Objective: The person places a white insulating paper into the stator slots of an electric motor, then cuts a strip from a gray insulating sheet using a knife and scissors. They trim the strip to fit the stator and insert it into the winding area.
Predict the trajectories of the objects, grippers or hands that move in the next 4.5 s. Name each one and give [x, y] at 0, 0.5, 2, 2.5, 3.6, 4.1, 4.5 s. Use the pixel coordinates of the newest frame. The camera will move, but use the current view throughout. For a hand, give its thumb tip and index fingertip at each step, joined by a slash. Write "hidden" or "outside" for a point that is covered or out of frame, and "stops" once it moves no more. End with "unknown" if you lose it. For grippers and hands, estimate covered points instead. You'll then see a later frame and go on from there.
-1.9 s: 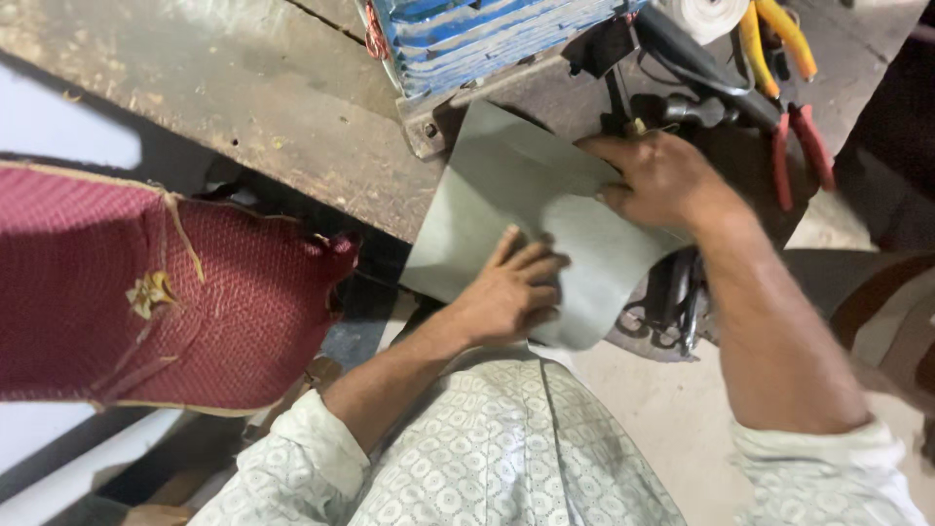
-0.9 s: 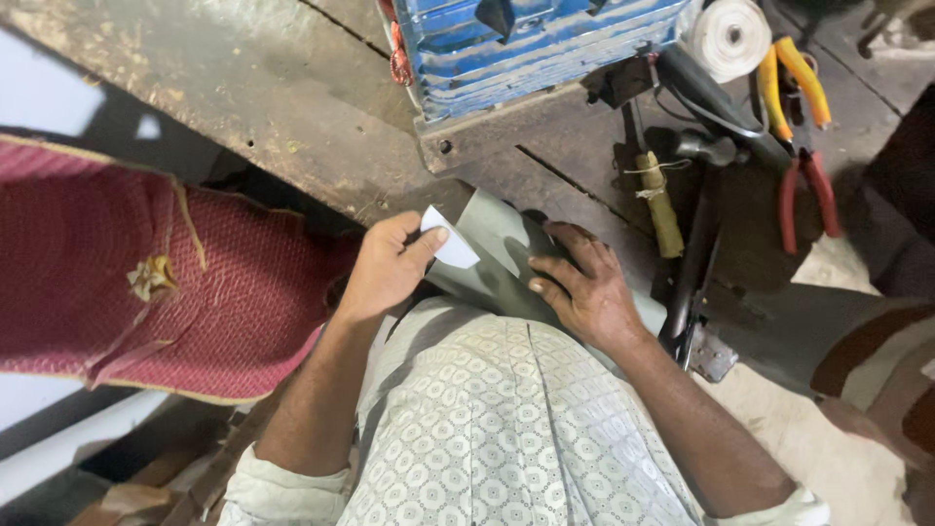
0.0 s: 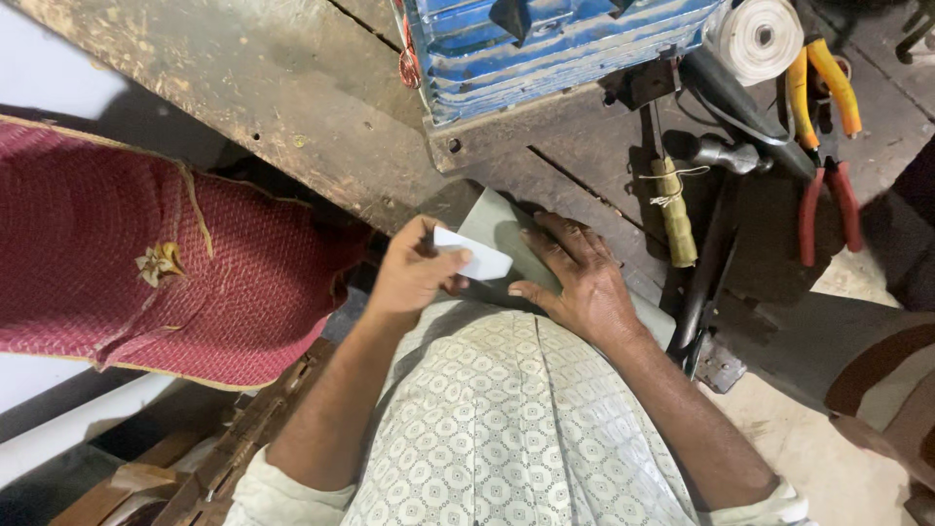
gray insulating sheet: [526, 260] [534, 273] [530, 273] [531, 274] [531, 278] [545, 276] [542, 277]
white half-round paper piece: [475, 256] [480, 238] [486, 238] [489, 242] [496, 248] [513, 242] [525, 230]
left hand: [466, 254]/[453, 239] [487, 248]/[484, 207] [476, 237]/[449, 197] [477, 243]/[462, 201] [474, 240]/[470, 212] [483, 230]/[475, 200] [497, 219]/[485, 189]
right hand: [514, 291]/[529, 232] [504, 274]/[506, 245] [511, 253]/[509, 238] [519, 269]/[506, 247] [522, 272]/[512, 245] [524, 291]/[551, 219] [534, 274]/[555, 215]

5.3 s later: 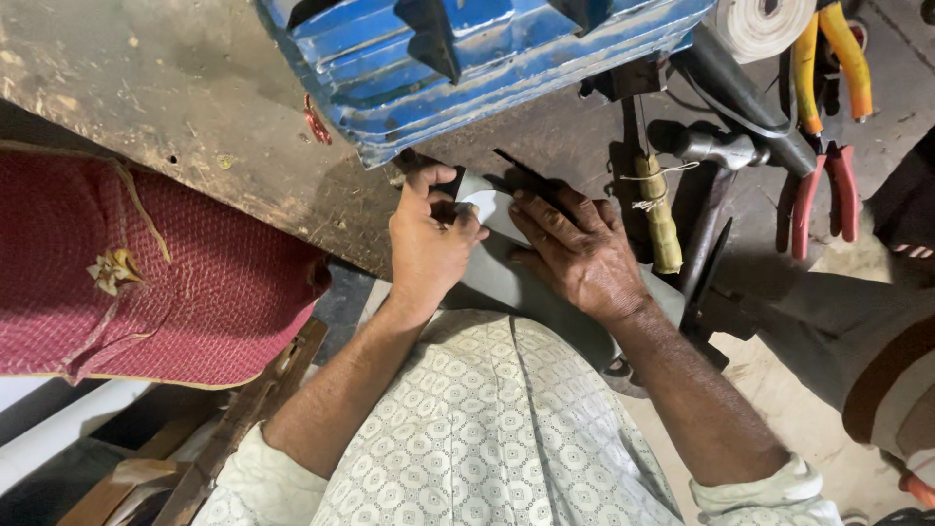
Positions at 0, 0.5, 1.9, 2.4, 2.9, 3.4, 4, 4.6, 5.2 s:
gray insulating sheet: [526, 281] [526, 281] [511, 273] [514, 281] [501, 284] [481, 315] [476, 316] [483, 319] [489, 316]
white half-round paper piece: [485, 206] [488, 205] [487, 192] [484, 192] [306, 107] stops
left hand: [472, 208]/[451, 174] [475, 208]/[456, 175] [448, 223]/[422, 189] [455, 207]/[452, 192] [423, 235]/[384, 192] [461, 287]/[474, 243] [468, 286]/[470, 252] [468, 278]/[468, 244] [467, 278]/[467, 246]
right hand: [519, 260]/[516, 211] [517, 257]/[516, 205] [529, 226]/[514, 201] [525, 227]/[523, 206] [516, 239]/[509, 210] [506, 276]/[491, 240] [488, 259]/[472, 242] [490, 266]/[468, 237] [487, 250]/[471, 236]

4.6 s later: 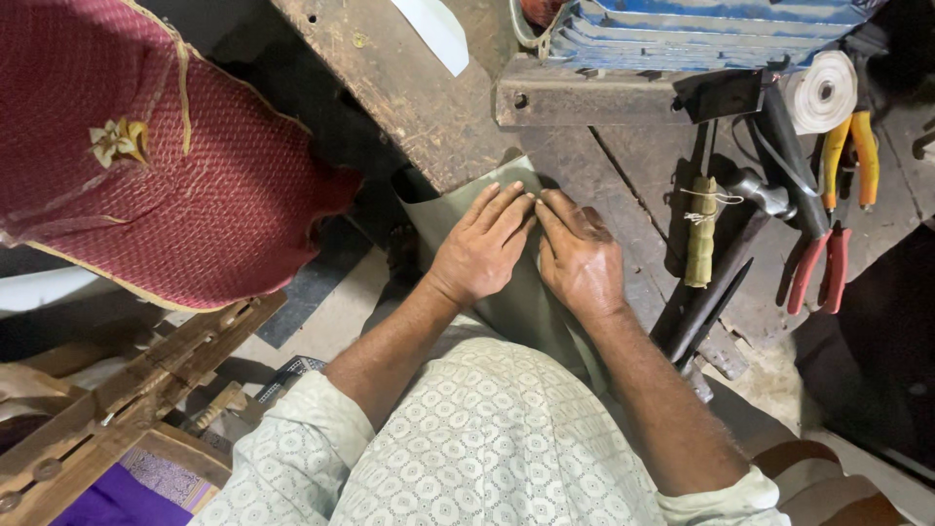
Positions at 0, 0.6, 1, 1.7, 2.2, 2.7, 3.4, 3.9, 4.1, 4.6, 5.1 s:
gray insulating sheet: [523, 285] [532, 282] [533, 279] [534, 276] [526, 276] [524, 278] [522, 277] [526, 271] stops
left hand: [519, 244]/[532, 211] [524, 240]/[533, 211] [520, 239]/[528, 215] [517, 245]/[529, 216] [511, 247]/[525, 217] [519, 232]/[529, 212] [512, 226]/[521, 215] [529, 224]/[528, 198] [515, 200]/[517, 178] [512, 193]/[514, 176] [538, 239]/[526, 176]
right hand: [546, 237]/[539, 202] [549, 221]/[544, 200] [542, 196]/[551, 191] [541, 197]/[564, 193] [513, 142]/[545, 136] [551, 237]/[542, 209] [584, 332]/[584, 317] [590, 327]/[584, 309] [593, 321]/[587, 301] [615, 363]/[609, 349] [560, 315]/[602, 272]

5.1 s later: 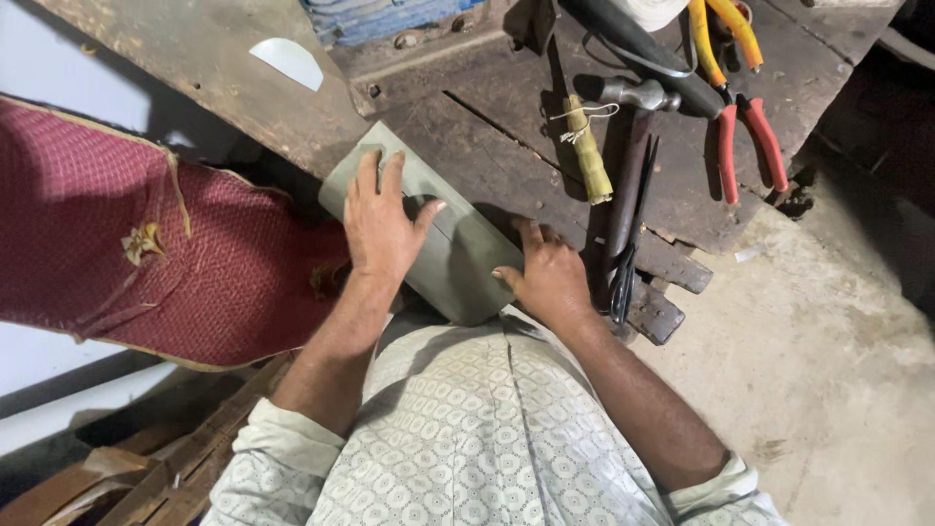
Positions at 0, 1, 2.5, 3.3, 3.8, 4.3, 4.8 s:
gray insulating sheet: [435, 234] outside [530, 119] [547, 126] [561, 98] [542, 109] [531, 72]
knife with yellowish handle: [579, 126] [579, 126] hidden hidden hidden hidden [500, 347]
left hand: [442, 205]/[397, 149] outside [440, 253]/[466, 225] [458, 269]/[456, 219] [472, 244]/[450, 204] [451, 282]/[460, 219] [422, 240]/[426, 224]
right hand: [494, 271]/[519, 219] [256, 395]/[270, 322] [620, 246]/[664, 213] [610, 170]/[663, 152] [611, 133]/[653, 102] [574, 143]/[596, 118] [473, 391]/[506, 394]

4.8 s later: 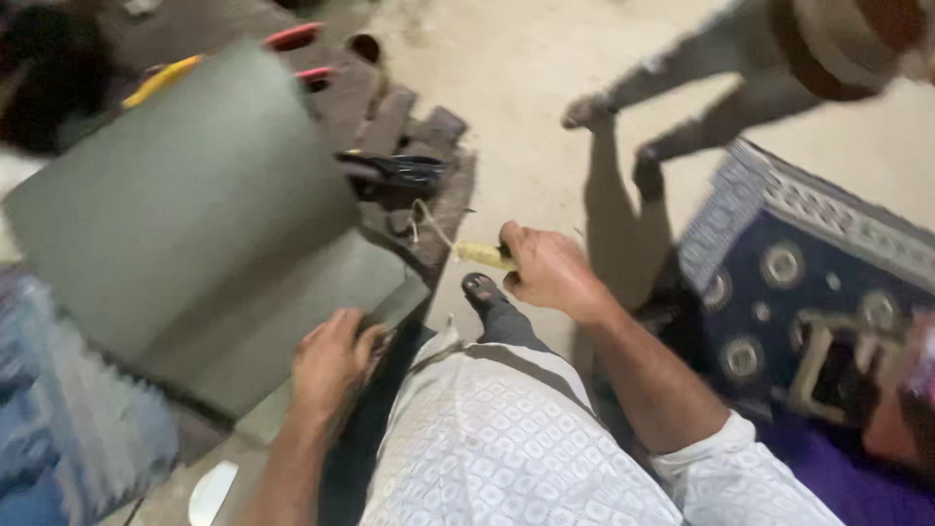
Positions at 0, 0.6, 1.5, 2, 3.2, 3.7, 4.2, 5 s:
gray insulating sheet: [205, 241] [287, 251] [231, 266] [246, 284] [268, 270] [266, 268] [278, 280] [273, 276]
knife with yellowish handle: [482, 254] [490, 295] [488, 248] [429, 296] [384, 335] [356, 375] [343, 394] [383, 419]
left hand: [374, 333]/[360, 330] [373, 317]/[355, 313] [400, 292]/[404, 268] [392, 293]/[400, 271] [360, 318]/[367, 289] [361, 314]/[369, 289] [364, 313]/[368, 284] [374, 340]/[360, 288]
right hand: [509, 278]/[511, 248] [512, 294]/[527, 298] [489, 244]/[516, 223] [431, 294]/[457, 272] [389, 333]/[414, 309] [358, 378]/[384, 355] [344, 397]/[370, 372] [400, 414]/[431, 387]

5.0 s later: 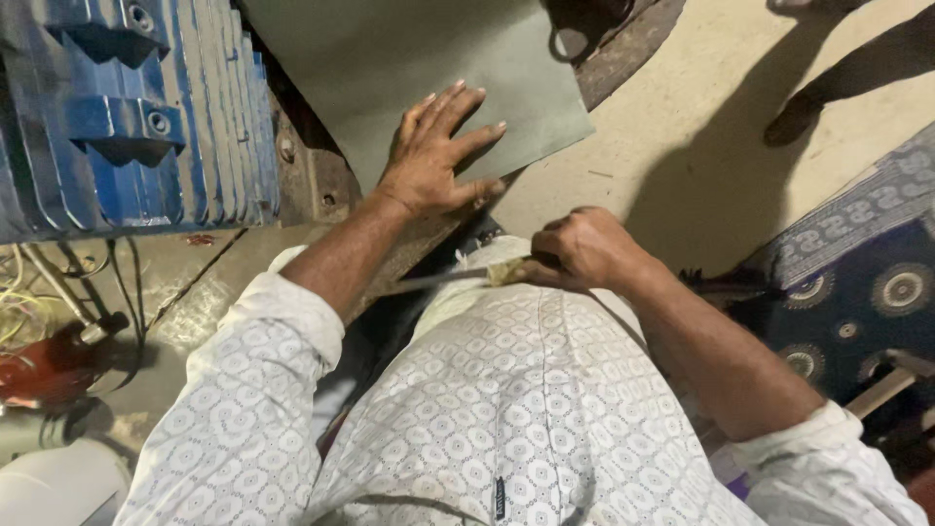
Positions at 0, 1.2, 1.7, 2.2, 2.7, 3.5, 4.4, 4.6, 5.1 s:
gray insulating sheet: [424, 73] outside stops
white half-round paper piece: [285, 257] [285, 257] [285, 257] [285, 257] [305, 248] [341, 286] [356, 237] [362, 234] [370, 242]
knife with yellowish handle: [489, 273] [455, 57] stops
black-handled scissors: [581, 29] [581, 29] outside [536, 86] [444, 88] stops
gray insulating strip: hidden [481, 140] [488, 135] [474, 147] [476, 151] [457, 131] [454, 166] [446, 167] [459, 199]
left hand: [503, 189]/[504, 126] [433, 194]/[395, 173] [432, 196]/[362, 152] [315, 272]/[259, 268] [324, 255]/[267, 224] [355, 293]/[364, 274] [370, 231]/[376, 221] [380, 228]/[383, 220] [384, 232]/[402, 221]
right hand: [512, 274]/[547, 259] outside outside [579, 80]/[577, 61] [474, 173]/[454, 120] [449, 130]/[454, 102] [472, 168]/[463, 157] [479, 289]/[488, 274] [416, 264]/[386, 225]

